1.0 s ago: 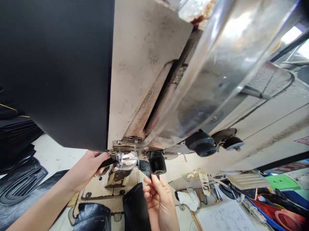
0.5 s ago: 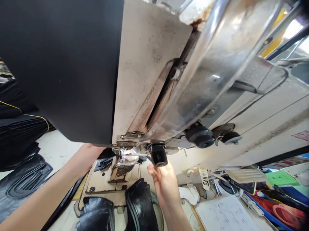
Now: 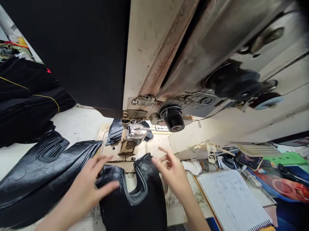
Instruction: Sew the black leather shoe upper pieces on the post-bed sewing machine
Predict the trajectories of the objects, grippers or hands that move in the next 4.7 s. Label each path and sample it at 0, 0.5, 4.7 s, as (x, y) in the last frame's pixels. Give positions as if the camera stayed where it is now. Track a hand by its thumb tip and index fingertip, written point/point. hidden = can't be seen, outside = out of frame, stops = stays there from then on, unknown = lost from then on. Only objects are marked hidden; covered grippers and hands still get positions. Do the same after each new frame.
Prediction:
black leather shoe upper: (133, 212) (132, 208) (122, 144)
left hand: (114, 173)/(111, 155) (118, 180)/(111, 165) (130, 146)/(115, 165)
right hand: (152, 157)/(157, 148) (151, 186)/(161, 176) unknown

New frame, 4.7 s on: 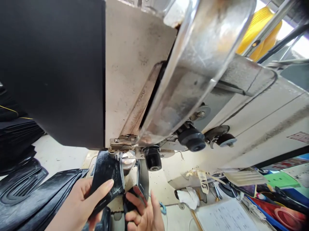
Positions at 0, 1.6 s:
black leather shoe upper: (107, 176) (104, 155)
left hand: (116, 180)/(96, 205) (102, 152)/(95, 142)

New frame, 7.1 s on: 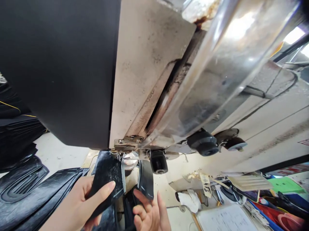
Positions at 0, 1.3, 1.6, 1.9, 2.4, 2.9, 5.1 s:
black leather shoe upper: (107, 176) (104, 161) (103, 156) (104, 157) (104, 157) hidden hidden
black leather shoe upper: (106, 221) (106, 221) (106, 221) outside outside (131, 204) (122, 188)

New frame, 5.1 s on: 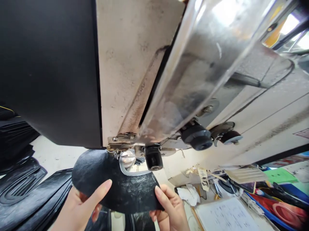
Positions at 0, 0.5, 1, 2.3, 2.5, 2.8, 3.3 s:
black leather shoe upper: (118, 186) (118, 185) (106, 177) (101, 160) stops
black leather shoe upper: (135, 223) (135, 223) (135, 223) (135, 223) (135, 223) outside outside
left hand: (113, 180)/(92, 205) (109, 166)/(99, 183) (116, 179)/(99, 204) unknown

